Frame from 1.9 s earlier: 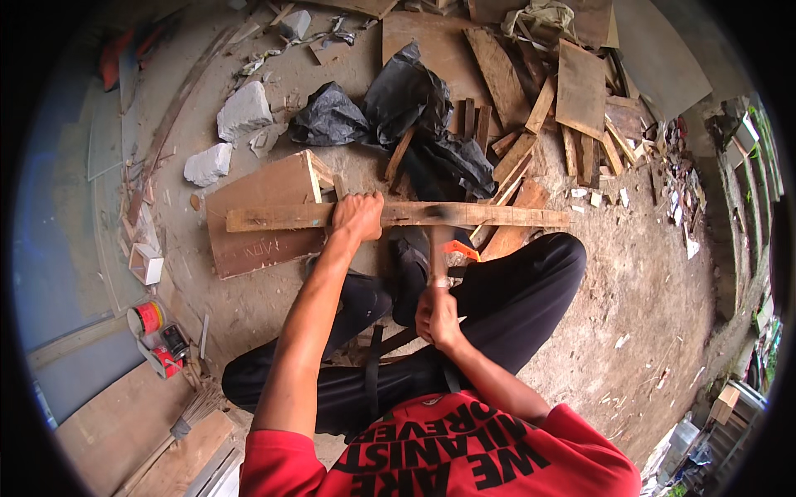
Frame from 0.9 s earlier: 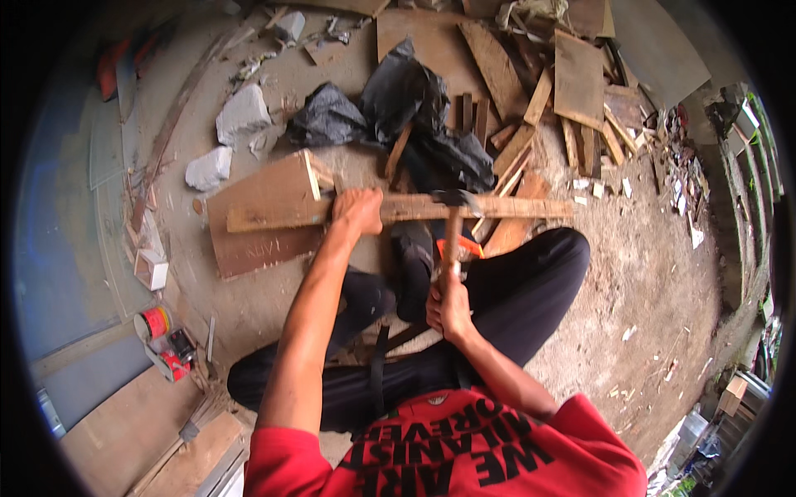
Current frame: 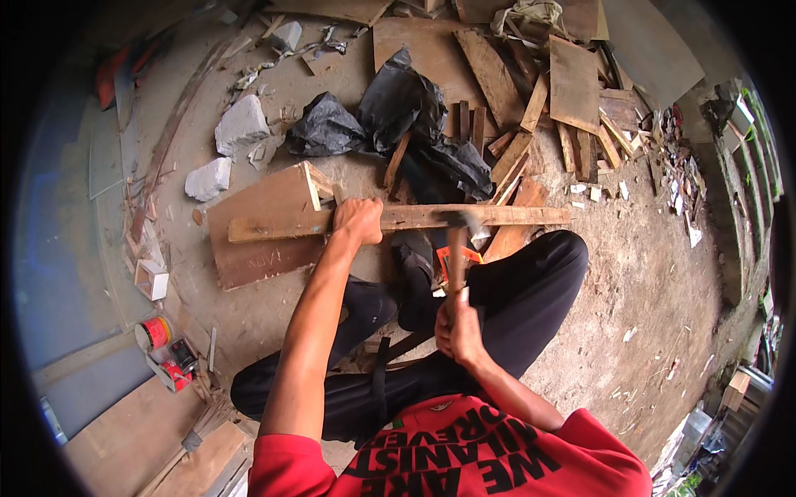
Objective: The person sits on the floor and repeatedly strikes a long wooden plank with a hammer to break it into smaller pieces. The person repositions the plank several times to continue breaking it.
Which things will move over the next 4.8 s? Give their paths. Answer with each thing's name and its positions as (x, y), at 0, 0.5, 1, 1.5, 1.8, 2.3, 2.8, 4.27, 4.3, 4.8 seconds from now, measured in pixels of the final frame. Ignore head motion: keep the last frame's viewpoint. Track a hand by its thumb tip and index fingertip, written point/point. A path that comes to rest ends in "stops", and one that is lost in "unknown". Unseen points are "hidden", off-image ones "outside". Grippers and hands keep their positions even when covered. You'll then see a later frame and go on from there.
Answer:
claw hammer with wooden handle: (456, 258) (462, 241) (511, 248) (426, 249) (423, 247) (462, 254) (413, 300) (436, 197) (436, 197) (451, 194)
left hand: (369, 226)/(369, 209) (368, 225)/(370, 216) (367, 222)/(369, 213) (368, 221)/(371, 216) (371, 222)/(370, 207) (368, 230)/(374, 199) (375, 209)/(355, 203) (361, 206)/(342, 208) (360, 206)/(341, 208) (354, 198)/(337, 207)
right hand: (464, 290)/(446, 322) (465, 273)/(437, 301) (504, 273)/(462, 288) (435, 271)/(435, 301) (437, 274)/(433, 306) (458, 284)/(450, 302) (437, 323)/(430, 302) (460, 205)/(452, 195) (458, 204)/(450, 194) (482, 192)/(477, 190)

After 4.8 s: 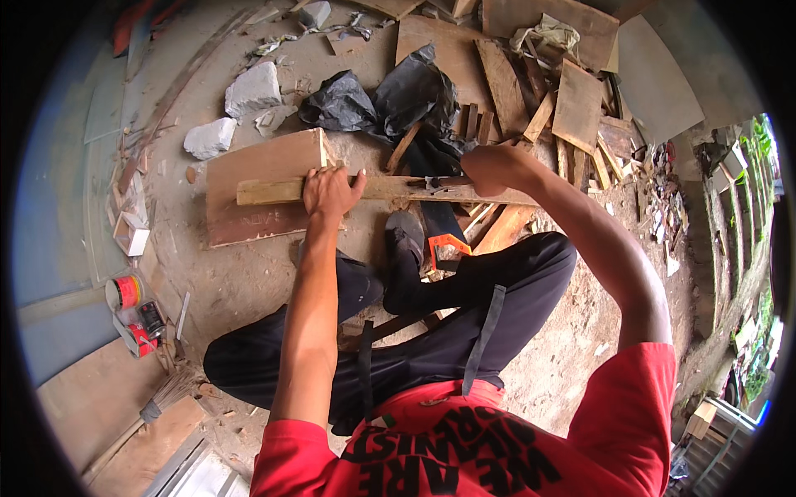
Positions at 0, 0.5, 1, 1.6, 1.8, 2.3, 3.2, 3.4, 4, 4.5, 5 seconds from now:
long wooden plank: (400, 188) (405, 192) (409, 189) (409, 189) (409, 189) (409, 189) (395, 199) (391, 200) (399, 199) (403, 206) (374, 214)
claw hammer with wooden handle: (458, 181) (496, 197) (429, 233) (443, 226) (461, 217) (452, 218) (483, 225) (476, 219) (521, 228) (525, 212) (479, 211)
small bent nail: hidden hidden (398, 208) (397, 220) (379, 162) (351, 167) (311, 177) stops
left hand: (361, 172)/(342, 180) (356, 177)/(340, 181) (388, 199)/(398, 210) (401, 226)/(417, 232) (391, 166)/(401, 176) (317, 205)/(296, 203) (275, 184)/(259, 191) (279, 181)/(261, 180) (291, 214)/(266, 190) (291, 231)/(266, 210) (227, 223)/(219, 215)
right hand: (487, 184)/(482, 182) (519, 230)/(520, 213) (450, 267)/(453, 251) (440, 260)/(450, 260) (448, 252)/(456, 255) (444, 252)/(451, 257) (465, 249)/(464, 256) (460, 248)/(462, 256) (510, 210)/(497, 223) (500, 202)/(500, 211) (448, 206)/(449, 219)

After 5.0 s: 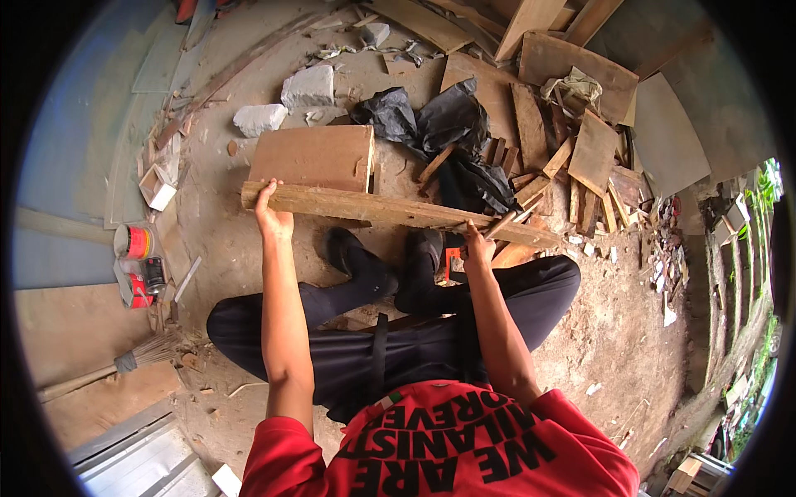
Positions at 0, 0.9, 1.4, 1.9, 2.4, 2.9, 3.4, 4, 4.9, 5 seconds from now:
claw hammer with wooden handle: (498, 227) (476, 239) (441, 241) (465, 230) (469, 217) (468, 218) (528, 222) (494, 219) (468, 185) (461, 197)
left hand: (271, 185)/(264, 178) (387, 219)/(384, 189) (390, 220)/(385, 191) (386, 218)/(383, 190) (387, 219)/(381, 193) (387, 219)/(381, 193) (394, 219)/(383, 192) stops
right hand: (470, 218)/(469, 232) (475, 268)/(462, 277) (450, 273)/(453, 270) (486, 254)/(485, 237) (489, 217)/(491, 207) (502, 209)/(499, 204) (546, 237)/(557, 238) (514, 239)/(509, 228) (487, 179)/(480, 190) (460, 219)/(463, 226)

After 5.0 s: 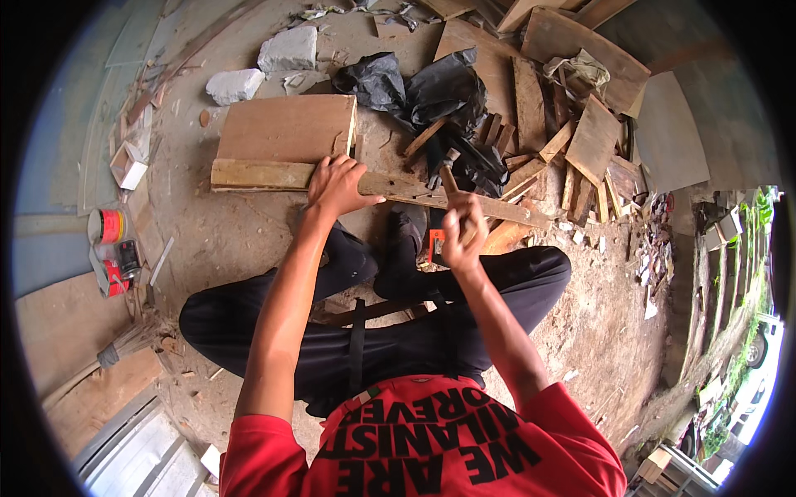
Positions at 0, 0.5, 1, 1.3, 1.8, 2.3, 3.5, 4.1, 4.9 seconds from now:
claw hammer with wooden handle: (451, 186) (442, 207) (453, 217) (461, 220) (484, 194) (445, 189) (459, 199) stops
right hand: (449, 212)/(452, 219) (432, 273)/(436, 272) (429, 283)/(444, 275) (421, 266)/(432, 249) (498, 160)/(499, 169) (442, 117)/(446, 130) (513, 147)/(501, 159) (492, 122)/(487, 137) (500, 128)/(491, 143)

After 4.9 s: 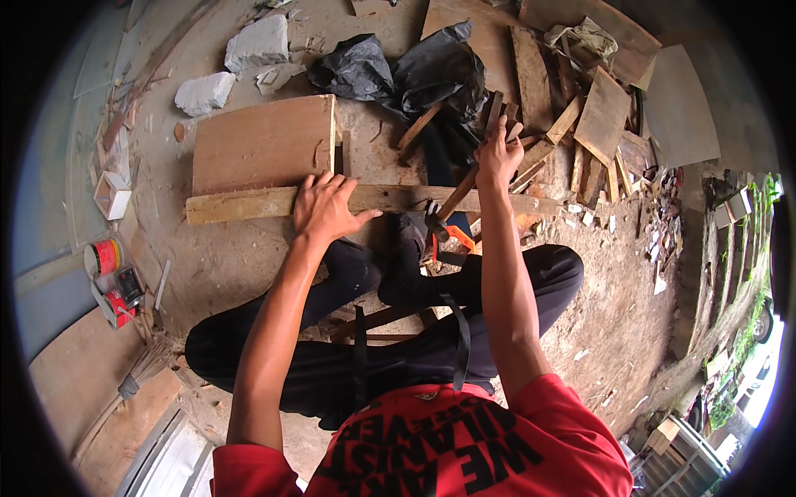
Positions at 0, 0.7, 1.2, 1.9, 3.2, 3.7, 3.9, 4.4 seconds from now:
long wooden plank: (377, 198) (380, 193) (379, 192) (375, 197) (391, 189) stops
claw hammer with wooden handle: (460, 193) (480, 214) (458, 191) (466, 197) (463, 188) (461, 179) (466, 179) (464, 167)
right hand: (504, 116)/(494, 133) (552, 156)/(536, 169) (477, 106)/(476, 124) (529, 147)/(519, 161) (570, 162)/(535, 159) (556, 137)/(526, 143) (548, 144)/(524, 150) (519, 118)/(495, 129)

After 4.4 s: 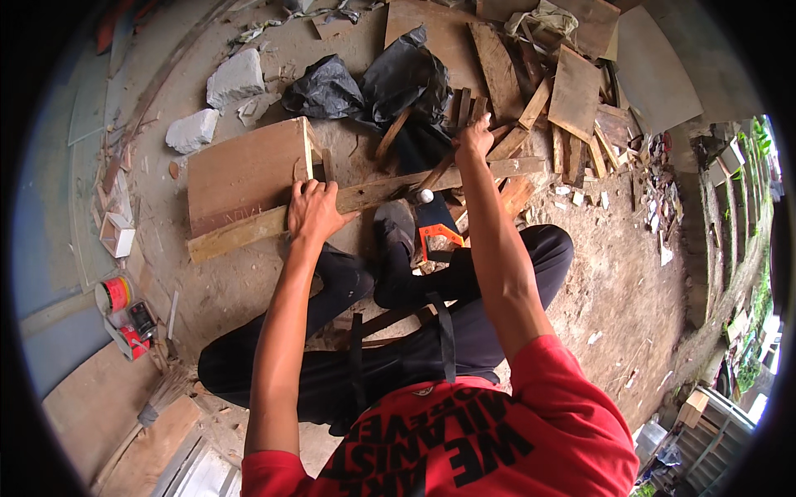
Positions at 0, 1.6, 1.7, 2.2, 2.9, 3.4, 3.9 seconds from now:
claw hammer with wooden handle: (442, 168) (446, 179) (444, 175) (431, 164) (428, 161) (428, 157) (448, 163)
right hand: (486, 111)/(466, 126) (493, 142)/(473, 152) (498, 140)/(478, 147) (497, 98)/(488, 114) (488, 75)/(483, 96) (523, 84)/(487, 96) (531, 124)/(503, 126)

